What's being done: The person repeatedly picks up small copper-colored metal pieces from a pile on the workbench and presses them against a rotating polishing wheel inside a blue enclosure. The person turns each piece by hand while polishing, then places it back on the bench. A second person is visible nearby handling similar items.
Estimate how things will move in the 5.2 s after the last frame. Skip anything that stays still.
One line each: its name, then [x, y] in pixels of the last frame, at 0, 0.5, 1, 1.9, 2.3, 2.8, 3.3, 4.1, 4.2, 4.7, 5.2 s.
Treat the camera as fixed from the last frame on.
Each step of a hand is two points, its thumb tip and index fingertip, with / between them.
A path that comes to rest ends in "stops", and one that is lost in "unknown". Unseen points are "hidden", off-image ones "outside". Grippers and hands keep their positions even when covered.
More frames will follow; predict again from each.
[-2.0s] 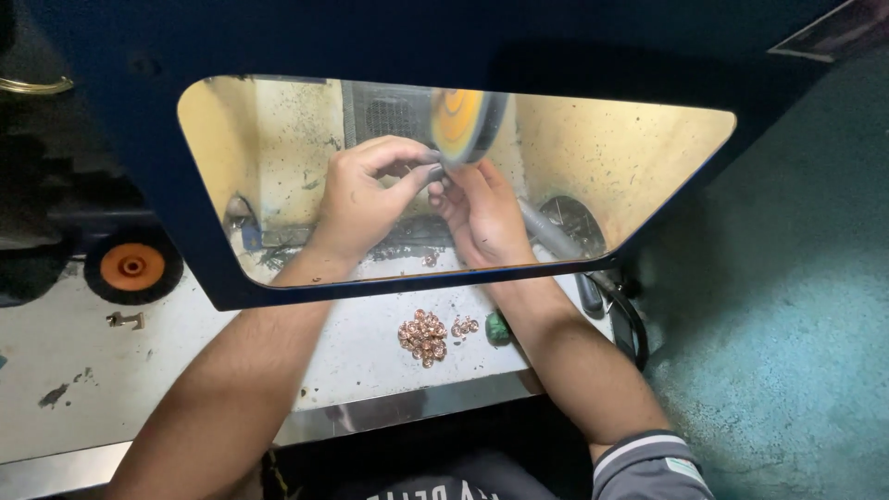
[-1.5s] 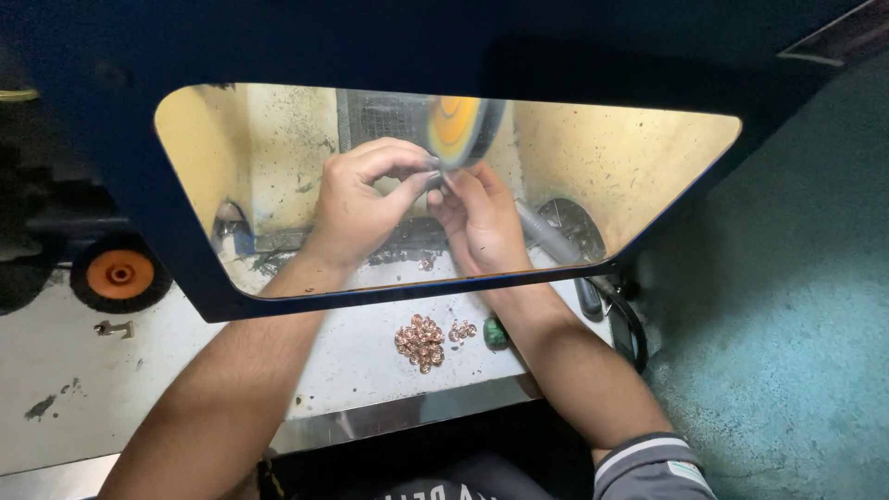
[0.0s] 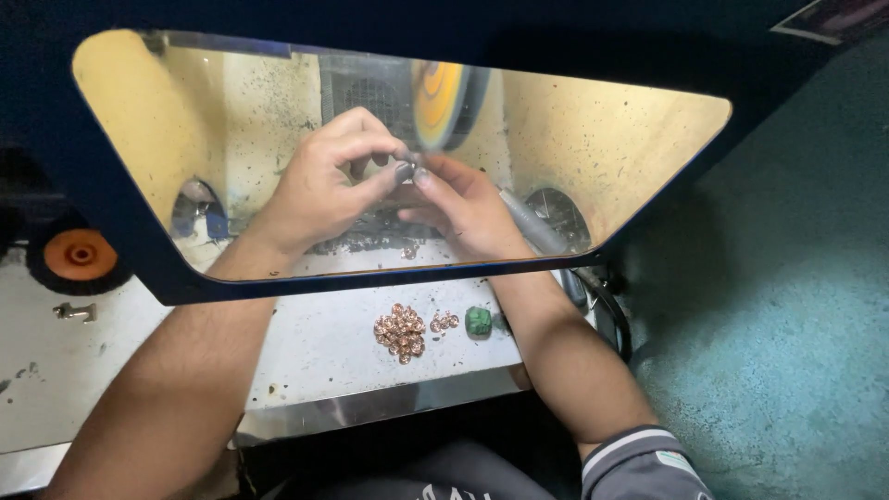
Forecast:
small copper-colored metal piece: [414, 167] [426, 162] [428, 155] [427, 156] [422, 182] [427, 157] [426, 164] [424, 156] [422, 157] [432, 161] [427, 152]
left hand: [404, 162]/[411, 159] [414, 162]/[417, 151] [420, 148]/[419, 147] [415, 151]/[414, 146] [409, 179]/[419, 164] [417, 149]/[418, 142] [415, 162]/[417, 153] [413, 157]/[417, 147] [412, 161]/[415, 150] [423, 166]/[424, 163] [421, 157]/[423, 154]
right hand: [412, 174]/[405, 167] [432, 162]/[429, 164] [436, 162]/[440, 170] [433, 164]/[434, 173] [425, 184]/[424, 188] [433, 161]/[427, 163] [427, 174]/[426, 173] [431, 160]/[422, 159] [427, 164]/[420, 165] [432, 162]/[421, 164] [432, 155]/[423, 154]

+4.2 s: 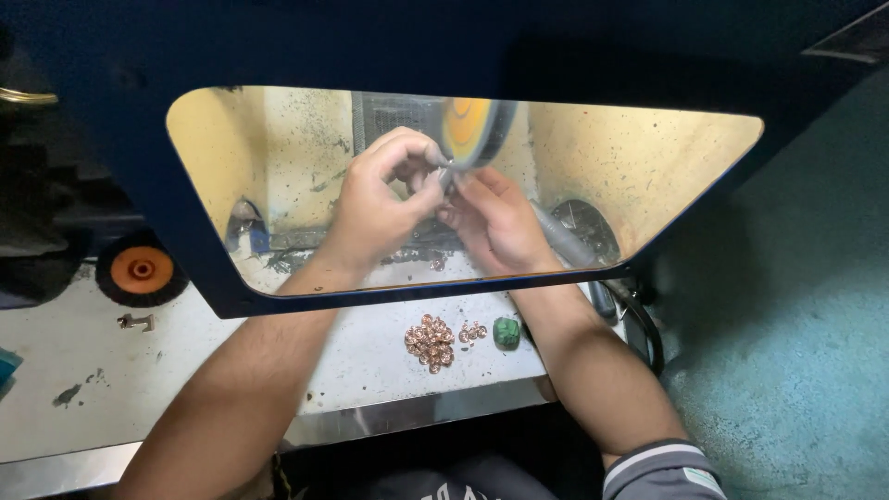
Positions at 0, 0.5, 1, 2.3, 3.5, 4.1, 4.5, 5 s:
left hand: [441, 175]/[443, 166] [451, 180]/[451, 177] [449, 171]/[451, 169] [447, 176]/[451, 172] [457, 165]/[463, 165] [450, 158]/[454, 156] [452, 164]/[455, 161] [449, 189]/[454, 177]
right hand: [455, 177]/[448, 179] [459, 175]/[449, 177] [459, 168]/[451, 168] [455, 187]/[452, 179] [457, 175]/[467, 172] [462, 173]/[467, 178] [461, 177]/[467, 178] [450, 204]/[452, 196]

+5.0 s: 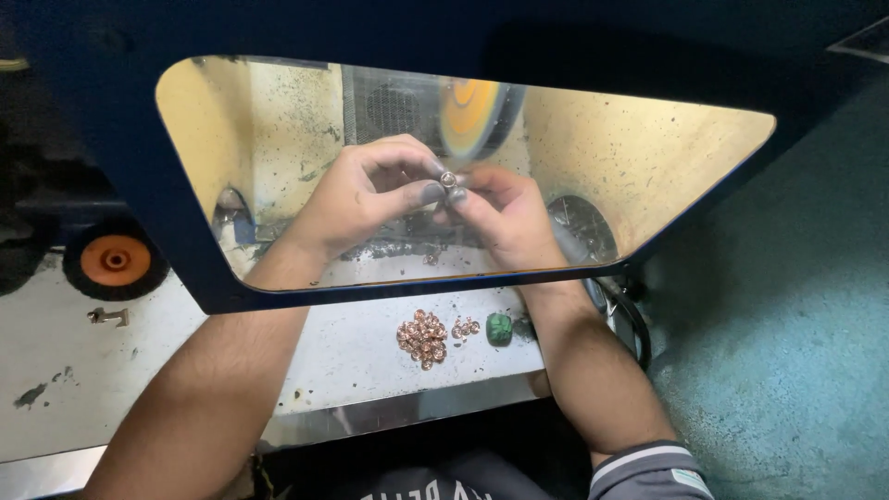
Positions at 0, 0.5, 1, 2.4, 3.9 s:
small copper-colored metal piece: [449, 179] [457, 168] [447, 181] [459, 180] [454, 206]
left hand: [447, 185]/[452, 173] [449, 164]/[450, 158] [435, 182]/[437, 175] [453, 199]/[458, 183] [441, 217]/[449, 200]
right hand: [447, 200]/[448, 193] [463, 172]/[458, 182] [445, 196]/[450, 182] [451, 206]/[454, 195] [451, 221]/[462, 213]

